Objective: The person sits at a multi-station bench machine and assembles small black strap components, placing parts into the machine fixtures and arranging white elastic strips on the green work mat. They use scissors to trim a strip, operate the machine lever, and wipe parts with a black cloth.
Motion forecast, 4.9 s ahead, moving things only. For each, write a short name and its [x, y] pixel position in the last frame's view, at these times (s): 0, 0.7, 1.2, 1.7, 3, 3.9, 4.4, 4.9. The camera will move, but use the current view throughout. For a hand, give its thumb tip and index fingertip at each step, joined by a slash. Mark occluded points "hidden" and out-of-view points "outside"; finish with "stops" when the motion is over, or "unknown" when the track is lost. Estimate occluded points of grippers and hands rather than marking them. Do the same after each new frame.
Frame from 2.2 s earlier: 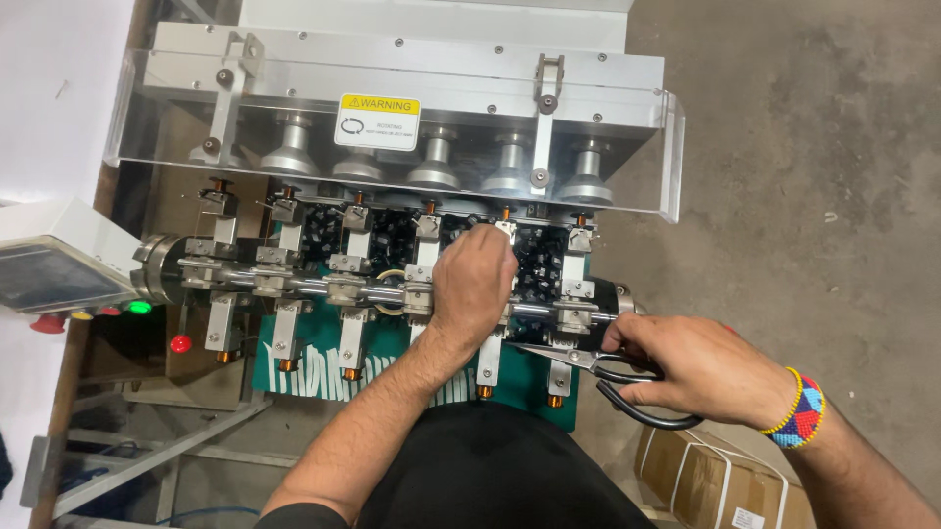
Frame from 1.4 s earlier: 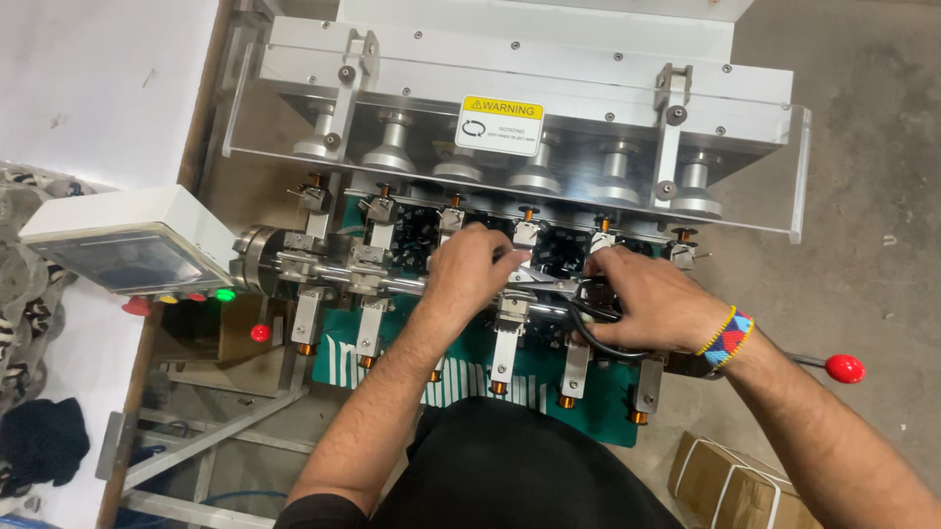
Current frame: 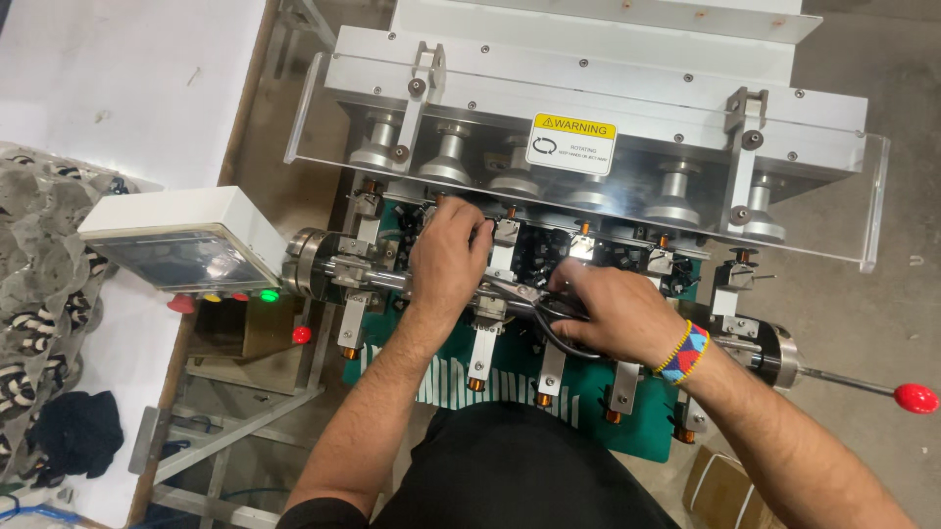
black-handled scissors: [540, 310] [559, 340] [459, 283] [499, 352] [393, 266] [600, 412] hidden hidden
left hand: [489, 229]/[482, 229] [503, 251]/[491, 251] [422, 226]/[413, 227] [420, 218]/[417, 220] [370, 227]/[363, 229] [393, 219]/[392, 216] [515, 253]/[504, 232] [565, 238]/[541, 241]
right hand: [558, 329]/[561, 285] [579, 373]/[568, 309] [469, 306]/[479, 264] [511, 378]/[511, 327] [396, 289]/[411, 248] [588, 412]/[604, 393] [605, 370]/[611, 357] [643, 481]/[644, 472]

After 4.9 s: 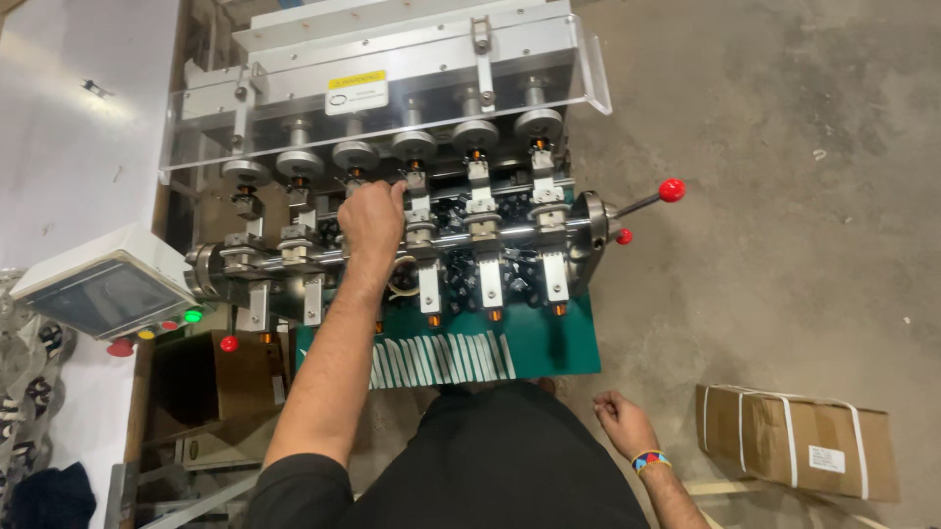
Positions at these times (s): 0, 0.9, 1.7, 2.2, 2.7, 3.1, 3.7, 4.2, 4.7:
black bobbin with copper winding: [559, 309] [559, 309] [416, 373] [388, 402] [441, 356] [439, 379] [428, 370] [397, 375] [374, 404]
white tape strip: hidden [498, 355] [498, 355] [498, 355] [498, 355] [498, 355] [441, 390] [411, 385] [383, 406]
left hand: [411, 187]/[396, 197] [537, 333]/[533, 348] [427, 387]/[435, 358] [406, 415]/[421, 394] [446, 370]/[449, 345] [444, 394]/[437, 370] [440, 386]/[437, 344] [393, 378]/[408, 365] [370, 418]/[381, 392]
right hand: [597, 406]/[598, 399] [570, 317]/[553, 318] [462, 367]/[453, 403] [422, 394]/[425, 398] [457, 398]/[456, 404] [512, 341]/[510, 332] [447, 370]/[441, 351] [425, 391]/[425, 387] [403, 407]/[406, 389]

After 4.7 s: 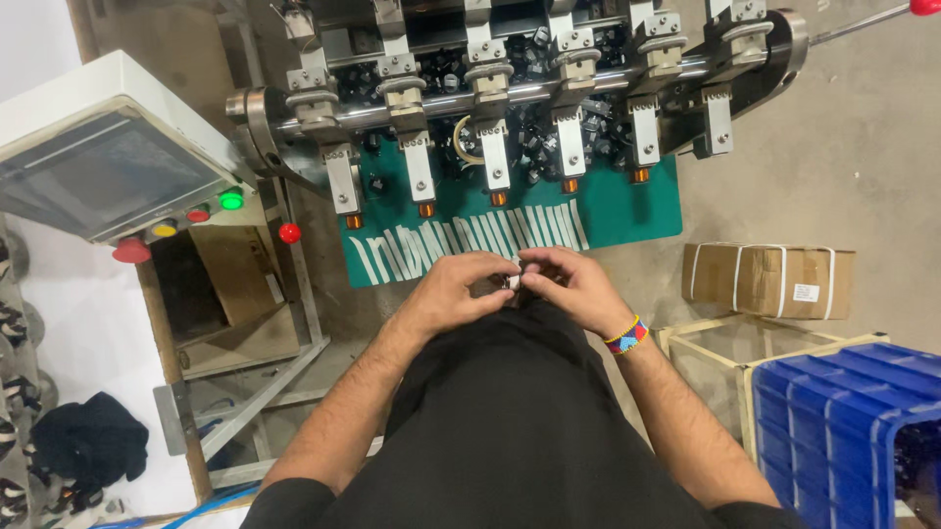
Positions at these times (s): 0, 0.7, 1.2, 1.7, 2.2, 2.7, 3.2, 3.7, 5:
black bobbin with copper winding: [513, 279] [560, 274] [615, 199] [623, 197] [631, 195] stops
black bobbin with copper winding: [641, 175] [641, 175] [641, 175] [641, 175] [611, 250] [533, 231] [574, 241] [642, 223] [547, 245]
white tape strip: [515, 281] [561, 276] [614, 199] [622, 198] [631, 196] stops
white tape strip: [576, 223] [576, 223] [576, 223] [576, 223] [576, 223] [576, 223] [576, 223] [576, 223] [550, 268]
left hand: [506, 294]/[516, 266] [553, 265]/[548, 260] [653, 136]/[635, 131] [566, 207]/[565, 214] [581, 274]/[590, 238] [514, 243]/[523, 224] [566, 259]/[563, 234] [615, 240]/[605, 211] [542, 260]/[545, 226]
right hand: [530, 280]/[524, 261] [570, 286]/[565, 260] [613, 211]/[618, 190] [639, 201]/[623, 189] [599, 238]/[604, 271] [572, 279]/[555, 298] [583, 279]/[581, 295] [620, 265]/[615, 281] [557, 270]/[561, 245]

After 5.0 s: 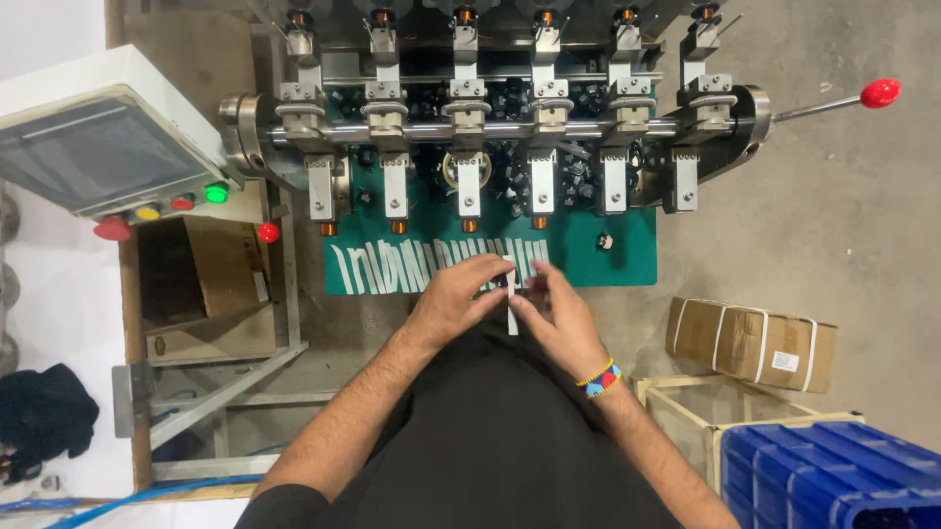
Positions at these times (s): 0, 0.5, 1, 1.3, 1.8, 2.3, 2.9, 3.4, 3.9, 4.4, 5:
black bobbin with copper winding: [503, 278] [455, 269] [476, 287] [516, 280] [582, 290] [596, 300] [598, 242] stops
black bobbin with copper winding: [540, 222] [540, 222] [540, 222] [540, 222] [540, 222] [540, 222] [540, 222] [533, 238] [482, 297] [483, 305] [557, 260]
white tape strip: [512, 301] [473, 287] [474, 292] [520, 280] [584, 292] [592, 265] [598, 242] stops
left hand: [502, 292]/[508, 260] [459, 289]/[462, 258] [458, 287]/[477, 281] [506, 301]/[516, 257] [574, 306]/[574, 280] [587, 288]/[584, 290] [515, 217]/[511, 205] [520, 255]/[525, 259] [483, 315]/[500, 281] [482, 311]/[496, 279] [539, 275]/[533, 247]
right hand: [519, 304]/[527, 281] [483, 310]/[482, 323] [492, 284]/[494, 273] [533, 275]/[528, 263] [591, 284]/[591, 278] [612, 300]/[601, 280] [594, 256]/[598, 243] [542, 216]/[518, 225] [511, 278]/[510, 315] [505, 298]/[499, 307] [539, 316]/[530, 321]

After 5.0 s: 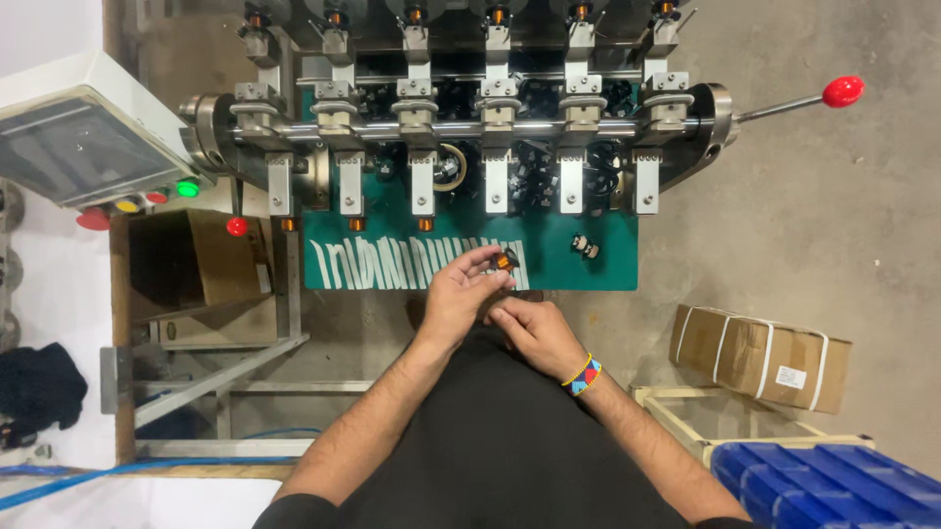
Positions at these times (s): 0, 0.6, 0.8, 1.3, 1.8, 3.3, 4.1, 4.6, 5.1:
black bobbin with copper winding: [504, 262] [464, 276] [458, 273] [437, 273] [411, 309] [563, 245] stops
black bobbin with copper winding: [425, 223] [425, 223] [425, 223] [425, 223] [425, 223] [425, 223] [409, 277] [389, 264] [450, 255]
white tape strip: [522, 264] [522, 264] [486, 309] [468, 287] [424, 310] [563, 245] stops
left hand: [499, 276]/[498, 248] [464, 292]/[454, 265] [464, 288]/[455, 259] [451, 289]/[455, 260] [410, 304]/[431, 293] [405, 201]/[400, 193] [414, 297]/[410, 269] [421, 282]/[425, 254] [460, 274]/[467, 244]
right hand: [502, 317]/[495, 323] [513, 247]/[513, 242] [501, 295]/[499, 286] [477, 305]/[477, 296] [445, 290]/[448, 275] [541, 269]/[540, 253] [452, 264]/[448, 290] [451, 294]/[437, 315] [467, 287]/[466, 293]

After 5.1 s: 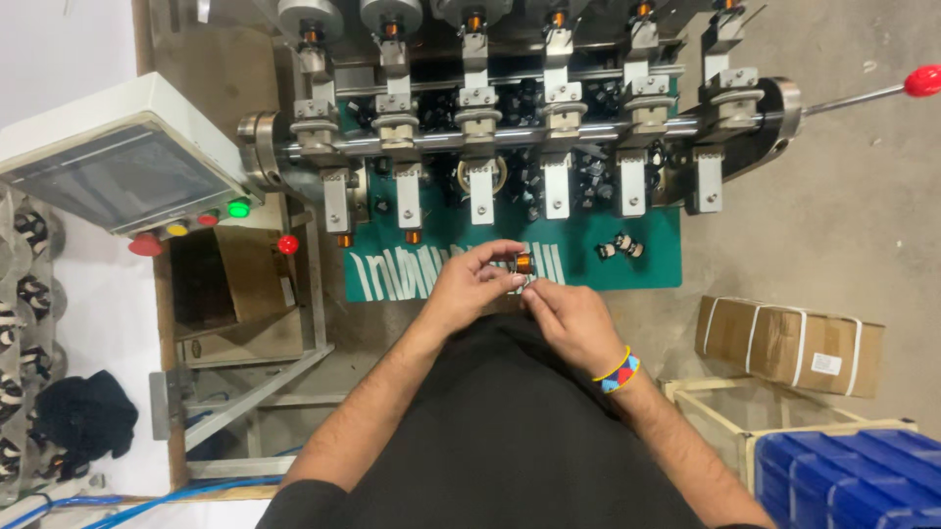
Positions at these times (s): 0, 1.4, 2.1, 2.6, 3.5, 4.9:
black bobbin with copper winding: [522, 264] [491, 268] [463, 298] [491, 297] [591, 239] [580, 233]
black bobbin with copper winding: [413, 237] [413, 237] [413, 237] [413, 237] [413, 237] [454, 268]
white tape strip: [559, 263] [512, 292] [475, 297] [497, 297] [590, 235] [580, 232]
left hand: [518, 281]/[522, 250] [502, 285]/[502, 255] [463, 319]/[475, 276] [500, 312]/[503, 282] [413, 210]/[405, 201] [456, 285]/[458, 252]
right hand: [529, 294]/[527, 300] [523, 310]/[520, 313] [491, 299]/[491, 282] [507, 287]/[509, 283] [582, 266]/[591, 252] [477, 313]/[473, 325]

